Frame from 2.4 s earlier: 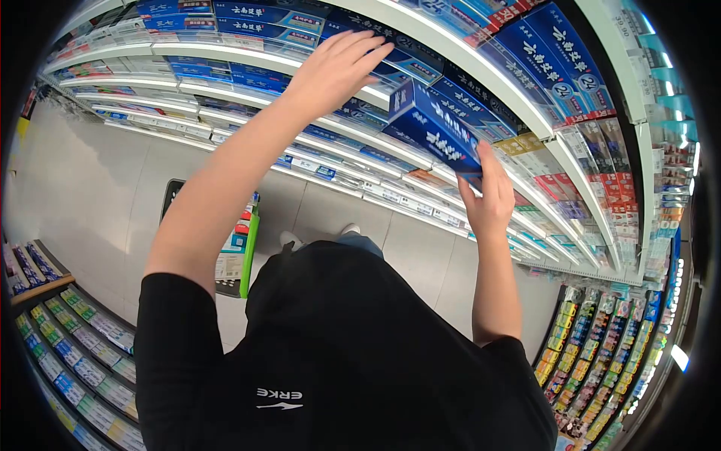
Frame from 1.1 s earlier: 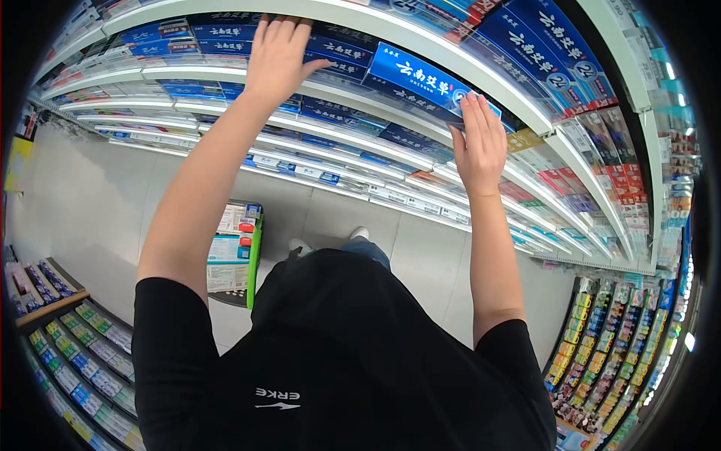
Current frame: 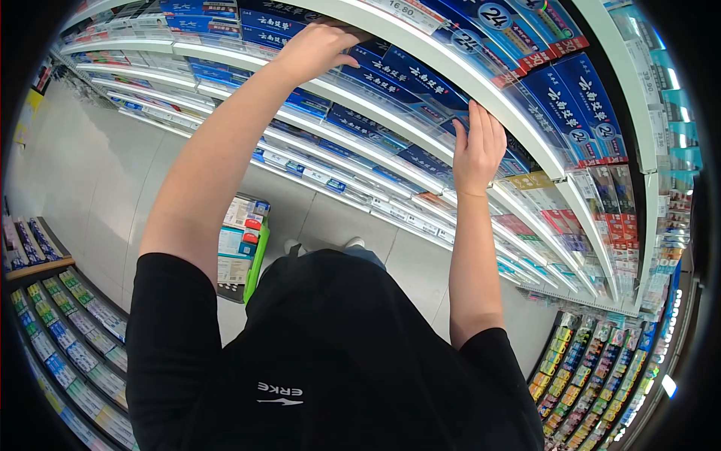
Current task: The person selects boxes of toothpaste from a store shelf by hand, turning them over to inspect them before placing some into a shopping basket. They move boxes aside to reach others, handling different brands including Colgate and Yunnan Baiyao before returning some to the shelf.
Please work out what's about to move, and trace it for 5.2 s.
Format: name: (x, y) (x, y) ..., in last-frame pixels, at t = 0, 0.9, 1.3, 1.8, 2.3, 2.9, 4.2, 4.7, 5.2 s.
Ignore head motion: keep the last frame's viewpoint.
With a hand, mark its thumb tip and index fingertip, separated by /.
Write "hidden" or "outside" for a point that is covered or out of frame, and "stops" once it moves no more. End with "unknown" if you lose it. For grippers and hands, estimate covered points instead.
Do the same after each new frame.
blue Yunnan toothpaste box: (427, 82) (404, 63) (403, 64) (402, 64) (407, 72) stops
black shopping basket with green handle: (240, 246) (240, 246) (240, 246) (240, 246) (240, 246) (240, 246) (226, 238) (219, 241) (206, 242)
left hand: (353, 64)/(351, 46) (353, 56)/(341, 35) (350, 55)/(341, 35) (349, 55)/(338, 37) (372, 70)/(368, 23) (419, 80)/(414, 57) (251, 264)/(241, 275) (261, 272)/(252, 280) (255, 273)/(247, 280)
right hand: (458, 122)/(473, 103) (442, 99)/(453, 84) (442, 96)/(454, 81) (442, 110)/(456, 87) (456, 220)/(458, 207) (434, 304)/(434, 297) (432, 305)/(432, 303) (397, 231)/(397, 230) (270, 241)/(240, 236)

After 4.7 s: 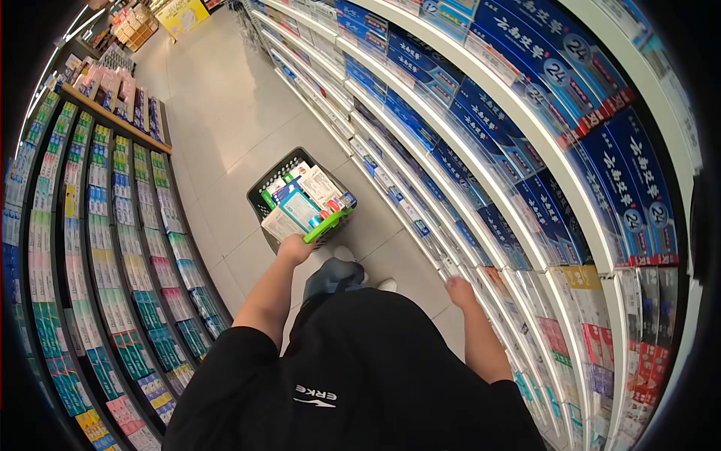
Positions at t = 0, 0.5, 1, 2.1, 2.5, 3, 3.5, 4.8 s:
black shopping basket with green handle: (300, 203) (284, 193) (262, 170) (243, 119) (237, 108) (234, 93) stops
white and teal BOP toothpaste box: hidden (280, 178) (280, 178) (280, 178) (280, 178) (280, 178) (278, 164) (314, 78)
left hand: (315, 242)/(305, 245) (310, 238)/(301, 241) (287, 212)/(277, 214) (241, 149)/(238, 148) (233, 133)/(230, 136) (225, 101)/(228, 104) (253, 121)/(252, 120) (236, 44)/(243, 26)
right hand: (446, 282)/(448, 284) (337, 219)/(317, 201) (312, 194)/(303, 185) (305, 130)/(306, 123) (337, 144)/(343, 146) (326, 140)/(330, 148) (311, 200)/(321, 205) (252, 24)/(263, 27)

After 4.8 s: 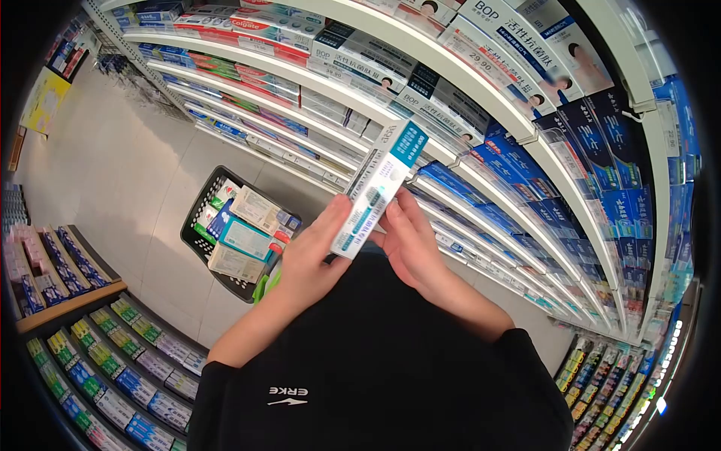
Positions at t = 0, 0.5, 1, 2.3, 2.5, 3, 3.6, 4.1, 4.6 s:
white and teal BOP toothpaste box: (379, 187) (423, 140) (419, 76) stops
red and teal Colgate toothpaste box: (276, 247) (276, 247) (276, 247) (276, 247) (276, 247) (284, 244) (288, 220) (337, 222) (367, 200)
left hand: (346, 247)/(346, 202) (324, 214)/(314, 189) (310, 247)/(304, 239) (236, 232)/(243, 237) (264, 240)/(251, 243) (284, 245)/(269, 243) (233, 262)/(236, 224) (272, 275)/(285, 225) (364, 259)/(370, 212)
right hand: (386, 203)/(377, 186) (420, 163)/(429, 134) (424, 98)/(426, 66) (421, 167)/(428, 137) (419, 237)/(415, 211) (412, 272)/(415, 249) (352, 210)/(350, 186) (358, 203)/(354, 172) (386, 196)/(369, 184)

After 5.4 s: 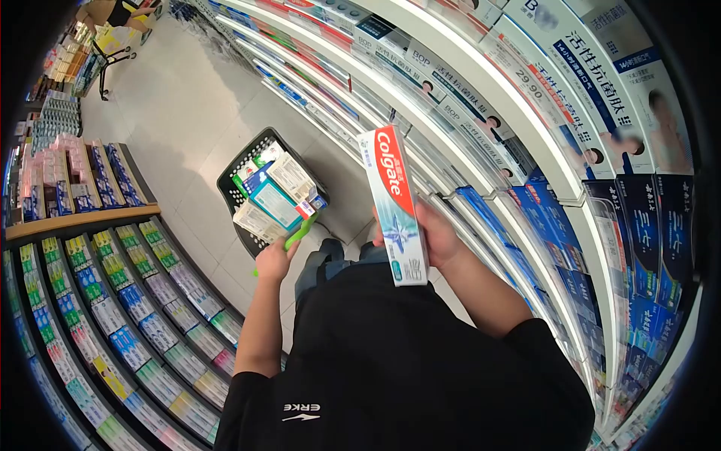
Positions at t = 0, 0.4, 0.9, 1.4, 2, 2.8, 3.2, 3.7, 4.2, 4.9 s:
black shopping basket with green handle: (270, 194) (264, 190) (241, 170) (224, 148) (215, 121) (218, 116) (216, 116) (214, 116) stops
red and teal Colgate toothpaste box: (394, 205) (380, 189) (281, 161) (261, 133) (264, 74) (274, 30) outside outside outside outside
left hand: (297, 242)/(282, 249) (291, 235)/(279, 236) (263, 202)/(253, 209) (236, 168)/(228, 177) (219, 141)/(212, 150) stops
right hand: (421, 200)/(375, 195) (394, 188)/(367, 161) (273, 182)/(288, 146) (255, 145)/(275, 122) (266, 78)/(265, 77) (264, 57)/(287, 24) (320, 14)/outside (333, 3)/outside outside (311, 3)/outside

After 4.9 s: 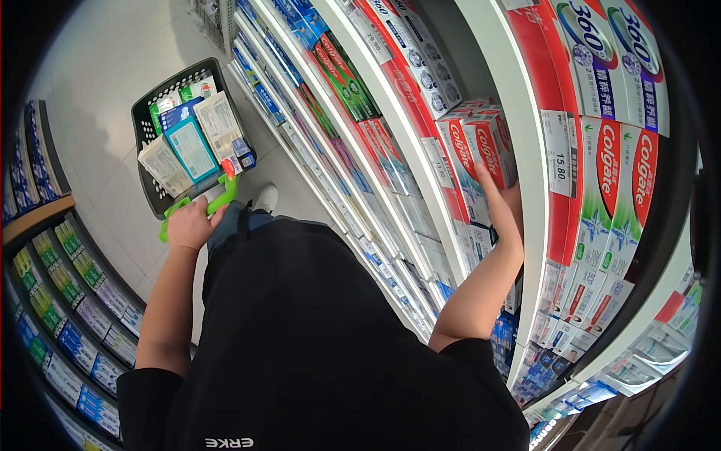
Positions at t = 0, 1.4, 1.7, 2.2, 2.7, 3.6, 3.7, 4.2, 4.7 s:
red and purple Colgate 360 toothpaste box: (231, 166) (231, 166) (227, 152) (189, 168) (260, 237) (325, 239) (320, 228) (307, 211) (293, 182)
left hand: (222, 208)/(201, 210) (218, 174)/(209, 191) (247, 156)/(223, 155) (169, 181)/(168, 168) (173, 215)/(203, 179) (163, 258)/(268, 220) (240, 314)/(275, 203) (271, 238)/(267, 151) (243, 150)/(256, 141)
right hand: (474, 165)/(510, 167) (486, 185)/(517, 169) (406, 232)/(433, 199) (348, 215)/(356, 184) (361, 146)/(292, 162) (415, 227)/(378, 205) (405, 217)/(366, 215) (405, 242)/(346, 233) (434, 211)/(369, 181)

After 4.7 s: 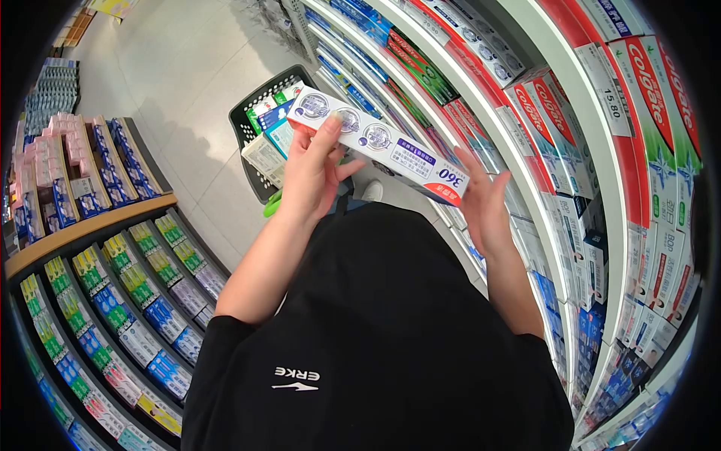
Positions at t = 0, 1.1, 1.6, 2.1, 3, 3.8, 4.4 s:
red and purple Colgate 360 toothpaste box: (379, 147) (384, 152) (376, 164) (371, 146) (397, 227) (392, 194) (420, 50)
left hand: (331, 118)/(343, 114) (360, 168)/(363, 122) (374, 162)/(381, 134) (363, 137)/(376, 131) (329, 133)/(388, 196) (343, 212)/(366, 173) (304, 172)/(293, 181)
right hand: (508, 168)/(451, 150) (472, 191)/(437, 174) (436, 207)/(449, 177) (434, 222)/(436, 182) (453, 228)/(453, 174) (436, 227)/(444, 170) (451, 99)/(470, 52)

